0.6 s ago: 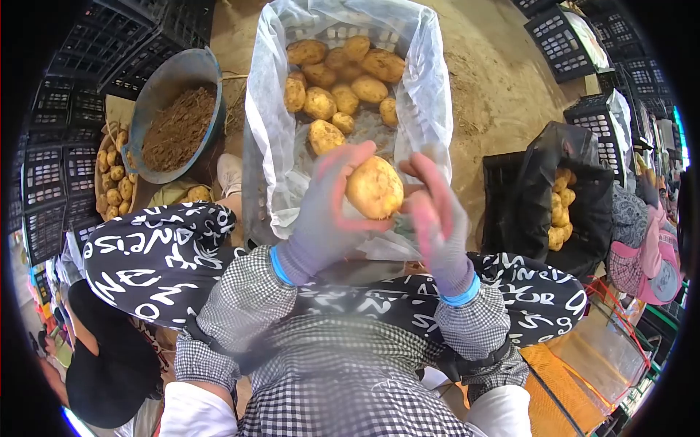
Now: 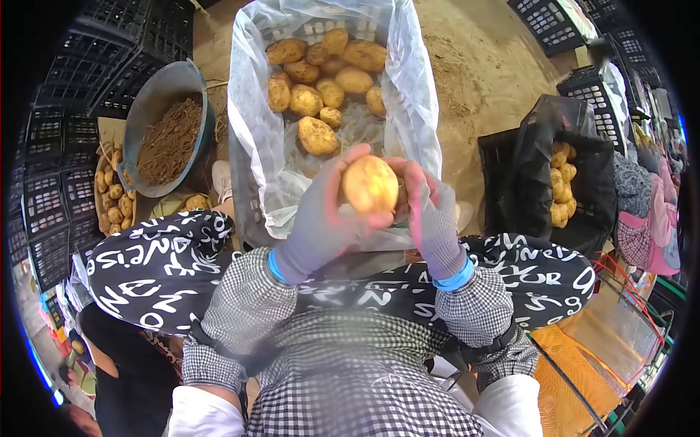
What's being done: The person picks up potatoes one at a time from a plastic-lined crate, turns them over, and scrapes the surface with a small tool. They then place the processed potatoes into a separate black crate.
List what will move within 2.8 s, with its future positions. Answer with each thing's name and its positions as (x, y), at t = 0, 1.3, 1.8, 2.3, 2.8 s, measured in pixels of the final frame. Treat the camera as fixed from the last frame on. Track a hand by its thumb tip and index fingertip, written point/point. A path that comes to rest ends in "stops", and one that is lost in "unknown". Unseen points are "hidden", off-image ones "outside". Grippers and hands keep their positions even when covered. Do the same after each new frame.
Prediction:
round yellow potato: (370, 185) (376, 189) (461, 175) hidden hidden
round yellow potato: (376, 101) (376, 101) (376, 101) (378, 111) (382, 133)
small green scraping tool: (402, 208) hidden (428, 210) (536, 193) hidden
left hand: (387, 216)/(365, 147) (387, 200)/(387, 165) (430, 167)/(441, 156) (377, 104)/(377, 85) (396, 166)/(378, 106)
right hand: (392, 184)/(389, 161) (392, 204)/(398, 171) (444, 179)/(467, 151) (573, 184)/(560, 160) (437, 165)/(427, 145)

